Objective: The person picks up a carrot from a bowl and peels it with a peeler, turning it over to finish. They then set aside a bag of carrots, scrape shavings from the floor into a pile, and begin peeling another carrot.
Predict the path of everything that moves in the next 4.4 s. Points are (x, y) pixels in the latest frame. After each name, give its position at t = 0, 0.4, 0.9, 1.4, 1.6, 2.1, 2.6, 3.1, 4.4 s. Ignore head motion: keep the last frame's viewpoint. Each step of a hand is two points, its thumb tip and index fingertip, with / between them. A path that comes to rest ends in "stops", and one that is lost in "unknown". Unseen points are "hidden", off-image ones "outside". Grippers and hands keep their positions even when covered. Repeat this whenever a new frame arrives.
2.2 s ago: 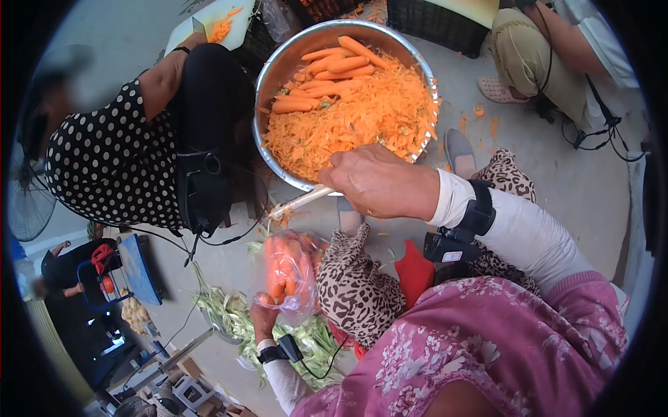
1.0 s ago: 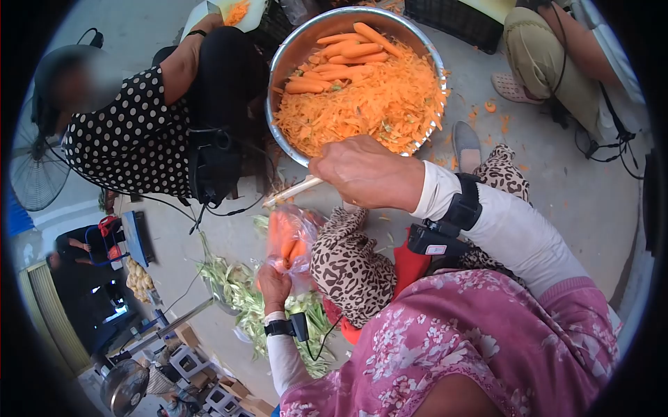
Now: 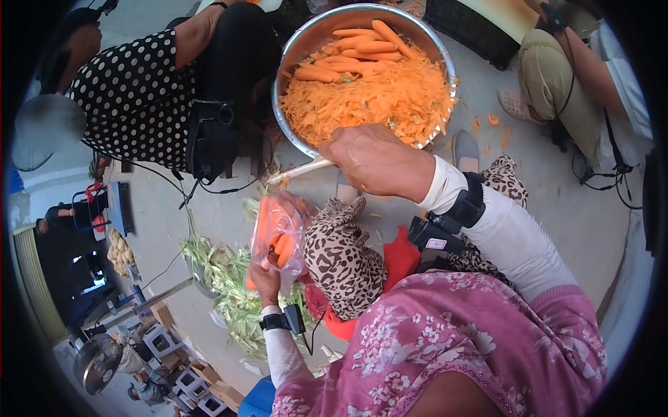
large carrot: (253, 279) (252, 282) (257, 279) hidden hidden hidden (261, 282) (254, 297) (385, 126)
vegetable peeler: (301, 170) (296, 173) (303, 173) (305, 175) (306, 174) (307, 175) (309, 174) (303, 174) (400, 8)
left hand: (269, 258)/(268, 254) (288, 268)/(269, 270) (281, 273)/(276, 265) (276, 262)/(276, 259) (275, 260)/(277, 259) (262, 274)/(260, 271) (264, 281)/(258, 279) (247, 306)/(246, 305) (403, 151)/(396, 129)
right hand: (343, 165)/(340, 161) (349, 167)/(340, 158) (340, 168)/(338, 162) (338, 169)/(339, 164) (342, 169)/(342, 164) (346, 169)/(342, 162) (355, 168)/(346, 158) (357, 169)/(343, 158) (395, 32)/(380, 46)

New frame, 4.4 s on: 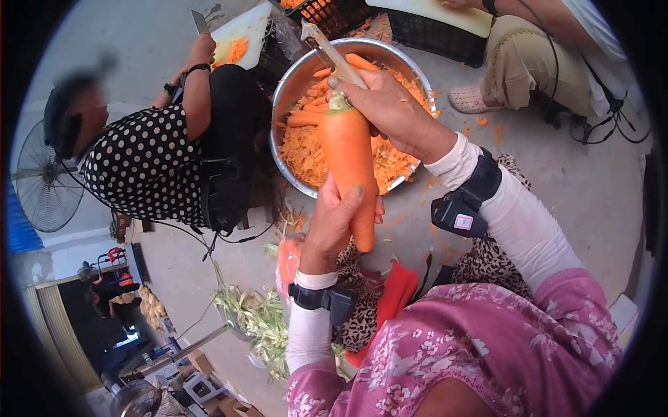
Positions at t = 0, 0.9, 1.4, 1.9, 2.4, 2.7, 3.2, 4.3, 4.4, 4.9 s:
large carrot: (350, 167) (337, 154) (325, 136) (315, 134) (321, 129) (330, 120) (358, 114) (291, 155) (293, 159) (334, 160)
vegetable peeler: (335, 58) (318, 66) (330, 50) (342, 43) (347, 46) (358, 37) (379, 27) (312, 102) (316, 83) (311, 73)
left hand: (363, 186)/(365, 165) (363, 161)/(343, 147) (348, 148)/(311, 137) (331, 142)/(294, 130) (331, 142)/(299, 118) (338, 135)/(307, 116) (381, 133)/(348, 124) (243, 154)/(288, 128) (246, 153)/(294, 132) (293, 137)/(335, 128)
right hand: (335, 84)/(330, 98) (320, 102)/(324, 105) (323, 91)/(329, 88) (333, 81)/(334, 85) (348, 76)/(351, 83) (347, 69)/(347, 76) (363, 61)/(367, 61) (317, 164)/(319, 152) (311, 125)/(321, 124) (307, 108)/(309, 103)

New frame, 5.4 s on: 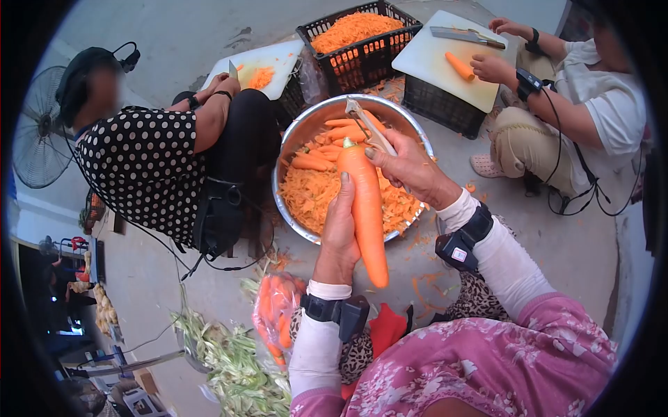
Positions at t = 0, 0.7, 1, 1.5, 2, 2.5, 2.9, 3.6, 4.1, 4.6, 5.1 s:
large carrot: (365, 208) (348, 214) (349, 215) (352, 215) (356, 217) (357, 222) (354, 235) (353, 225) (364, 232) (348, 231) (354, 227)
vegetable peeler: (371, 127) (362, 168) (370, 171) (376, 164) (367, 193) (363, 204) (368, 172) (375, 171) (394, 156) (357, 211) (390, 147)
left hand: (338, 177)/(366, 179) (308, 181)/(346, 176) (311, 181)/(349, 179) (314, 182)/(354, 178) (319, 182)/(358, 181) (319, 187)/(365, 191) (327, 193)/(364, 198) (321, 193)/(360, 194) (332, 196)/(374, 202) (313, 195)/(349, 196) (320, 192)/(361, 191)
right hand: (366, 152)/(361, 145) (385, 186)/(388, 176) (388, 189)/(386, 180) (395, 179)/(396, 171) (392, 202)/(400, 195) (390, 211)/(397, 202) (388, 184)/(401, 178) (397, 184)/(402, 179) (408, 170)/(413, 167) (383, 220)/(393, 212) (405, 161)/(410, 159)

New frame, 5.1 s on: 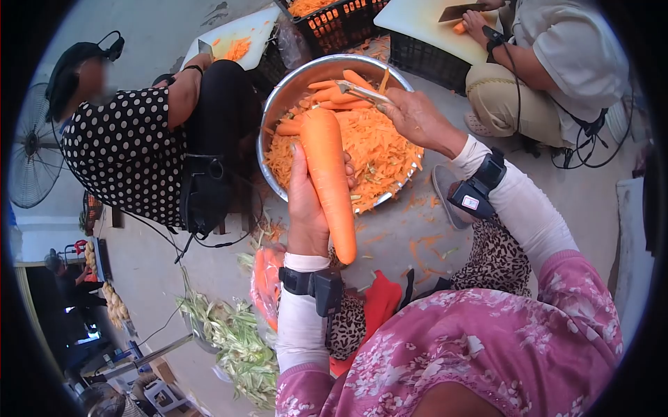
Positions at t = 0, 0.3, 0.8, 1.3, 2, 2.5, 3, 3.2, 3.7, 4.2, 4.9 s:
large carrot: (329, 180) (325, 181) (344, 187) (327, 176) (323, 180) (326, 185) (322, 182) (325, 183) stops
vegetable peeler: (365, 94) (332, 151) (362, 117) (331, 148) (350, 108) (338, 110) (337, 136) (332, 167) (370, 100) (333, 161) (339, 161)
left hand: (289, 145)/(334, 141) (282, 149)/(327, 143) (311, 151)/(352, 153) (285, 145)/(327, 140) (284, 146)/(326, 143) (295, 147)/(329, 144) (280, 147)/(325, 139) (286, 147)/(327, 142) (292, 149)/(335, 142) (290, 147)/(327, 144) (289, 147)/(333, 141)
right hand: (383, 107)/(389, 106) (360, 162)/(367, 152) (376, 123)/(385, 120) (364, 148)/(373, 142) (374, 124)/(384, 123) (365, 127)/(373, 122) (364, 150)/(373, 143) (362, 175)/(370, 165) (389, 112)/(396, 113) (364, 169)/(367, 162) (374, 162)/(376, 154)

